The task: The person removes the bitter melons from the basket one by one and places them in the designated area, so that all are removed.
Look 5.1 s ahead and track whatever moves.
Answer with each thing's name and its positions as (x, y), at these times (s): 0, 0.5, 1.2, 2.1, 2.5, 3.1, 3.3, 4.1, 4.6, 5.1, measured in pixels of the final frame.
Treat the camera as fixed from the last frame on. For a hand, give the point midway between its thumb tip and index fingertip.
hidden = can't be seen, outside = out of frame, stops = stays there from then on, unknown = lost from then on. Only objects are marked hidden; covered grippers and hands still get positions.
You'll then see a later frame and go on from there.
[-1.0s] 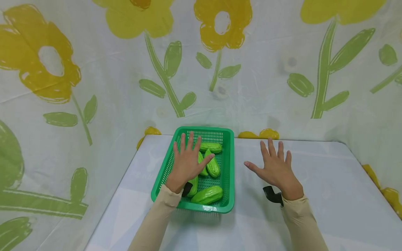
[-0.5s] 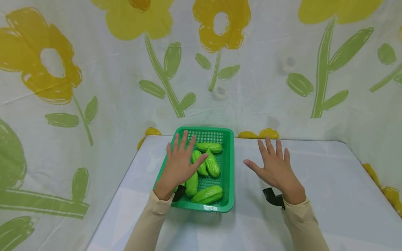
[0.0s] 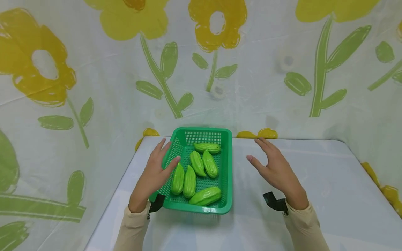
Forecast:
green plastic basket: (195, 170) (195, 170) (195, 169) (204, 163) stops
left hand: (173, 151) (155, 166) (158, 175) (166, 169) (167, 167) (171, 158) stops
right hand: (251, 149) (248, 152) (248, 154) (246, 156) (247, 155) (250, 155) (249, 154) (246, 154) (234, 139) (213, 132)

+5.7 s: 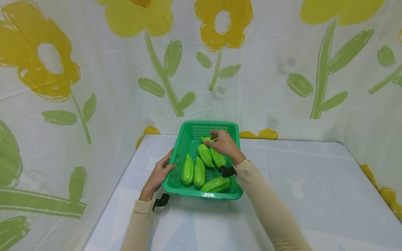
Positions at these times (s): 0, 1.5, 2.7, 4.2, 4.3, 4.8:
green bitter melon: (219, 158) (218, 156) (217, 154) (217, 148) (217, 148) (220, 145)
right hand: (206, 138) (215, 155) (214, 152) (215, 146) (215, 146) (218, 143)

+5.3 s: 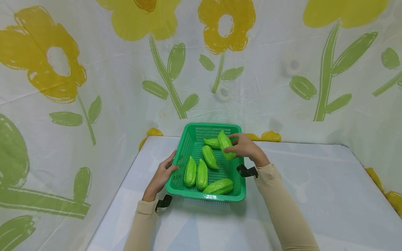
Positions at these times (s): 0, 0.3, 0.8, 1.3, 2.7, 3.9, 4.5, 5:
green bitter melon: (226, 145) (228, 144) (237, 142) (245, 142) (260, 152) (262, 163) stops
right hand: (225, 144) (227, 142) (236, 140) (244, 141) (260, 151) (262, 163) stops

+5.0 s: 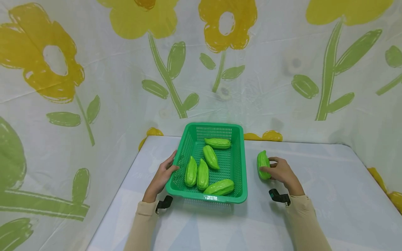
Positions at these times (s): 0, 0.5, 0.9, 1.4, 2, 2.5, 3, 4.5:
right hand: (265, 165) (264, 166) (265, 166) (265, 166) (267, 163) (270, 158) (267, 148) (231, 135)

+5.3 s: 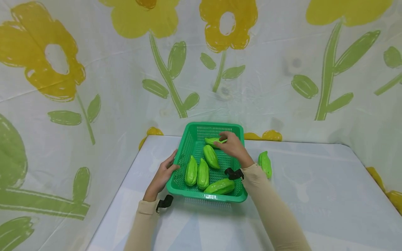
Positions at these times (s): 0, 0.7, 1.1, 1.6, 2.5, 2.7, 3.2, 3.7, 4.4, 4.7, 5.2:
green bitter melon: (211, 157) (211, 157) (211, 157) (211, 157) (211, 157) (211, 156) (211, 155) (213, 153) (215, 151) (217, 149) (224, 146)
right hand: (215, 139) (213, 145) (213, 150) (211, 154) (210, 154) (210, 154) (211, 152) (213, 151) (214, 148) (217, 146) (224, 143)

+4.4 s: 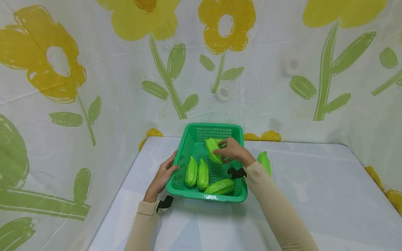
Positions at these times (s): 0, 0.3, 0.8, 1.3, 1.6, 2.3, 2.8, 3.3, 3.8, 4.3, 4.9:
green bitter melon: (214, 151) (217, 149) (224, 146) (235, 144) (241, 143) (260, 144) (272, 147) (279, 154) (280, 161) (280, 165) (279, 166)
right hand: (214, 149) (217, 146) (224, 143) (235, 141) (243, 140) (262, 141) (275, 145) (282, 152) (284, 160) (284, 164) (283, 165)

